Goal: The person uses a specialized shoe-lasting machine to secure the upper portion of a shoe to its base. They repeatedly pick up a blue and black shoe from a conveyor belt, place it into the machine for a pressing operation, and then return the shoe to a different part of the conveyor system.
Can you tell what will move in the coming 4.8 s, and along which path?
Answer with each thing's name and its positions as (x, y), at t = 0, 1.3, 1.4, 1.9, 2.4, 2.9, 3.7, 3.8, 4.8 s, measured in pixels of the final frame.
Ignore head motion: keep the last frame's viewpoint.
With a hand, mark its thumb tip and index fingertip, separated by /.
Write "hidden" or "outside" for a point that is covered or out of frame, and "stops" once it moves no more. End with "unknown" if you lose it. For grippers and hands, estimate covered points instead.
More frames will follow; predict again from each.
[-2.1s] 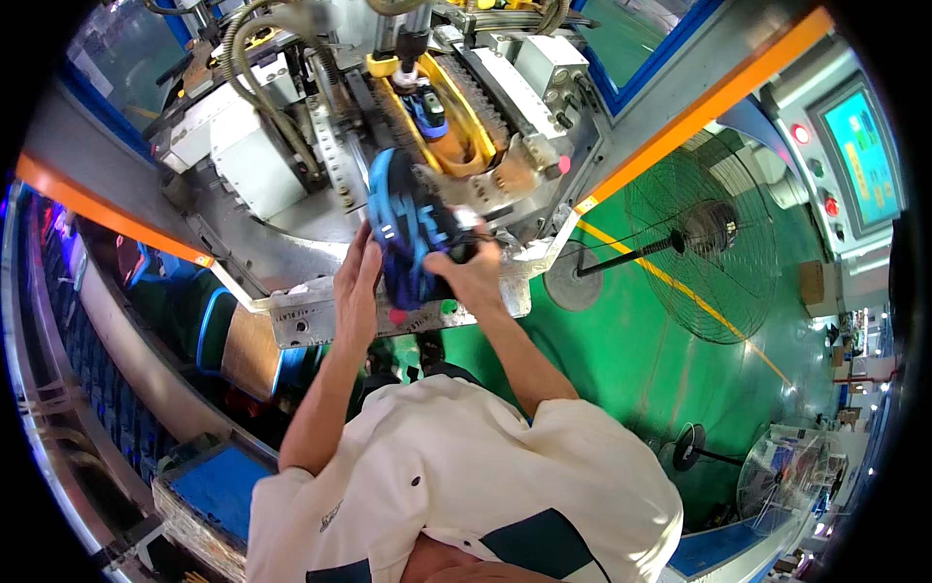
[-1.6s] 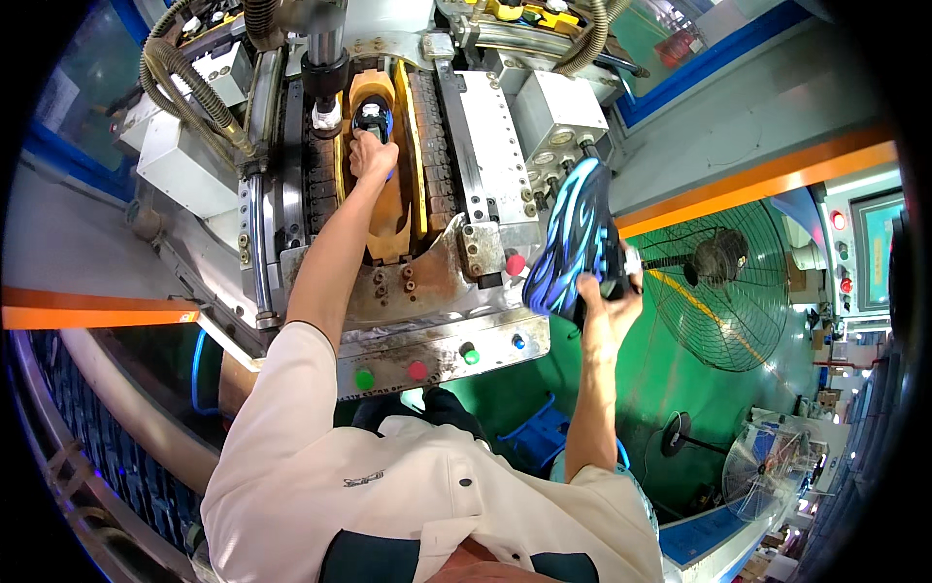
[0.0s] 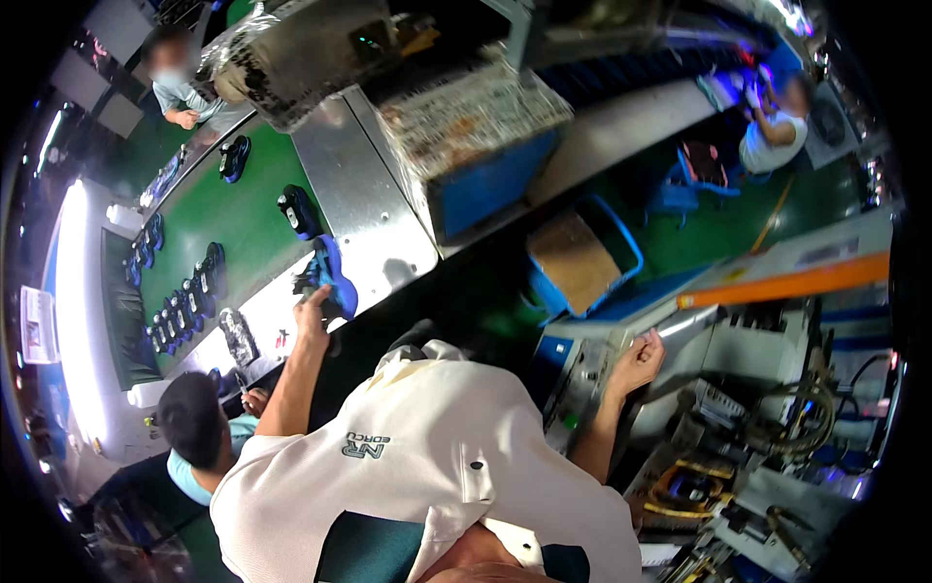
blue and black shoe: (326, 280) (288, 214) stops
blue and black shoe: hidden hidden hidden outside (612, 188) (642, 510) (670, 556) (690, 516) (686, 486)
blue and black shoe: hidden hidden hidden hidden hidden (695, 544) (698, 499) (709, 490) (509, 353)
left hand: (326, 286)/(324, 290) (345, 270)/(343, 268) (353, 269)/(355, 267) (354, 217)/(377, 201) (586, 198)/(611, 204) (641, 483)/(649, 474) (687, 482)/(683, 477) (680, 461)/(677, 454) (469, 344)/(468, 338)

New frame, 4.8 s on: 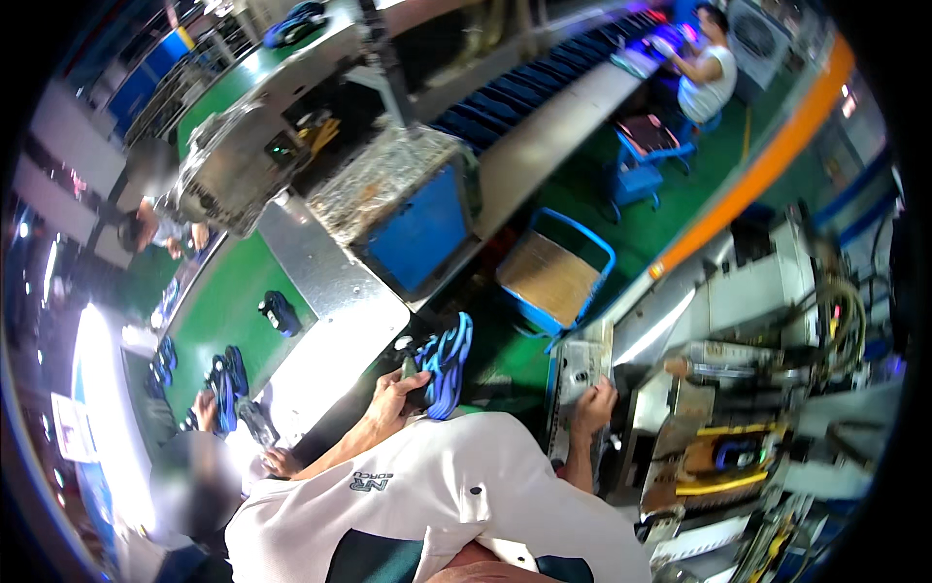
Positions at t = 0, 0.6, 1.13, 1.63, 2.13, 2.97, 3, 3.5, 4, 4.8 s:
blue and black shoe: (438, 364) (260, 279) (232, 247) hidden hidden hidden hidden hidden hidden hidden
blue and black shoe: (296, 25) (296, 25) (285, 35) (251, 85) (308, 71) (638, 547) (634, 561) outside (733, 455) (736, 452)
blue and black shoe: hidden hidden hidden hidden hidden (740, 501) (740, 501) (739, 452) (677, 373) (420, 351)
left hand: (427, 373)/(429, 369) (283, 292)/(283, 295) (257, 257)/(246, 256) (311, 302)/(317, 306) (288, 169)/(353, 138) (668, 492)/(670, 487) (683, 485)/(681, 482) (729, 459)/(735, 436) (620, 358)/(624, 335) (407, 357)/(414, 361)
right hand: (597, 388)/(602, 377) (322, 33)/(332, 24) (249, 38)/(282, 29) (218, 86)/(229, 84) (293, 76)/(290, 6) (621, 554)/(637, 564) (619, 566)/(635, 576) outside (741, 451)/(745, 468) (593, 390)/(599, 380)

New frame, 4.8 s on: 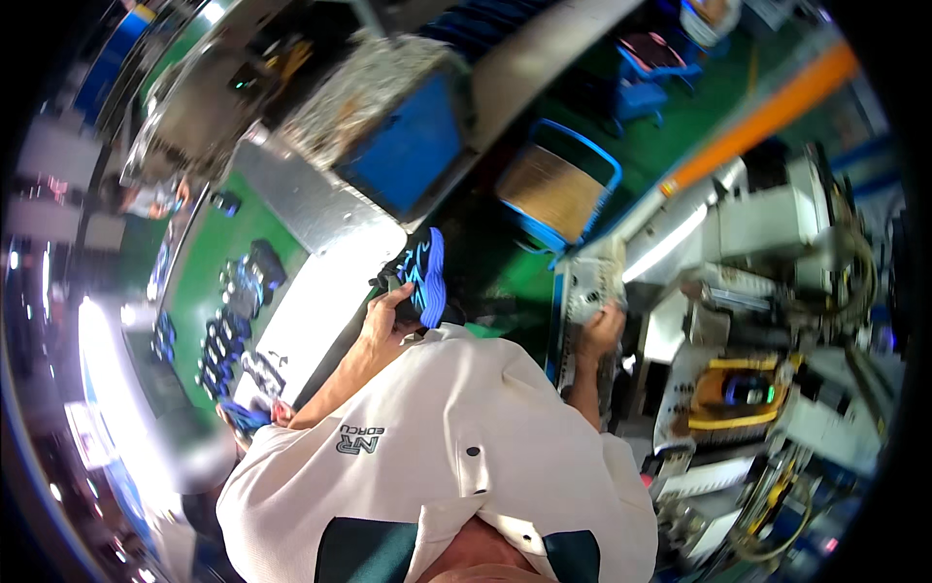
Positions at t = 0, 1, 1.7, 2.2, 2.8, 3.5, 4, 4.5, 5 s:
blue and black shoe: (419, 277) (256, 228) (295, 251) (276, 249) stops
left hand: (407, 284)/(414, 287) (270, 241)/(266, 246) (291, 254)/(296, 272) (149, 216)/(125, 183) unknown
right hand: (603, 310)/(609, 300) (475, 68)/(483, 55) (434, 46)/(448, 38) (420, 44)/(429, 40) (413, 53)/(419, 42) stops

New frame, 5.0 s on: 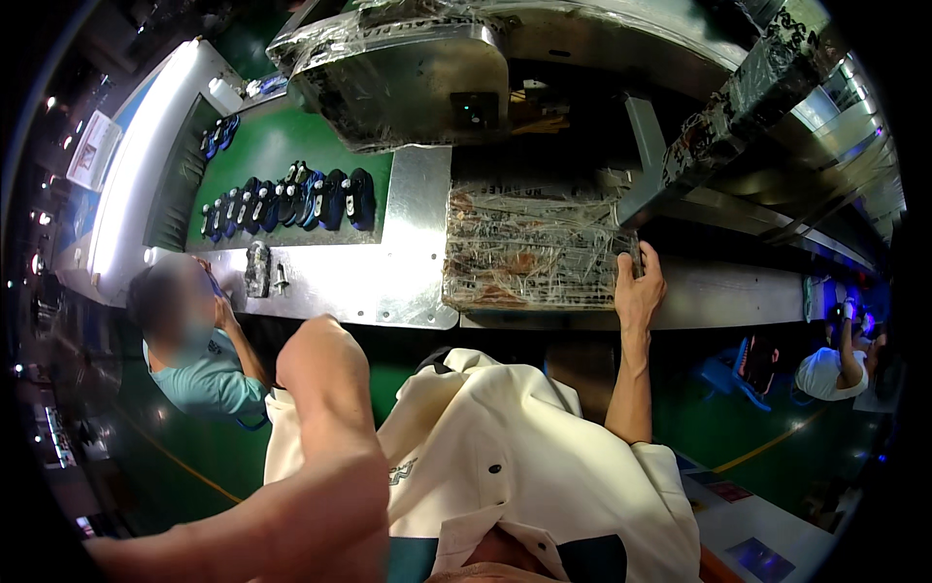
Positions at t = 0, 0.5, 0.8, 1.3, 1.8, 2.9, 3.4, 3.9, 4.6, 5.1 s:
blue and black shoe: outside outside outside outside outside (503, 572) outside outside outside outside
blue and black shoe: hidden hidden hidden hidden hidden outside outside outside (488, 508) (391, 390)
right hand: (625, 253)/(640, 242) (625, 256)/(640, 247) (622, 255)/(642, 228) outside outside outside outside outside outside (546, 526)/(559, 529)

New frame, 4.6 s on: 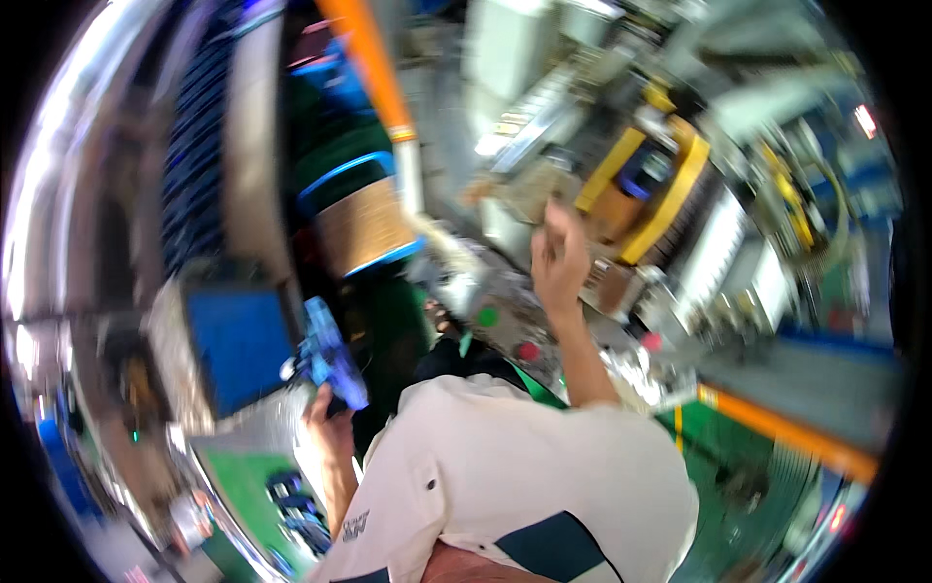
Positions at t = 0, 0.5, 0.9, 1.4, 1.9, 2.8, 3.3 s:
blue and black shoe: (326, 357) (289, 450) (245, 476) (224, 480) hidden hidden hidden
blue and black shoe: hidden (76, 442) (86, 447) (96, 451) (94, 471) (365, 321) (664, 339)
left hand: (322, 386)/(327, 377) (317, 446)/(323, 438) (267, 464)/(272, 463) (235, 458)/(234, 468) (282, 435)/(281, 433) (348, 365)/(356, 313) (645, 321)/(641, 290)
right hand: (542, 230)/(553, 211) (419, 241)/(413, 225) (84, 401)/(76, 408) (96, 457)/(96, 477) (94, 462)/(82, 469) (418, 365)/(433, 292) (657, 368)/(684, 353)

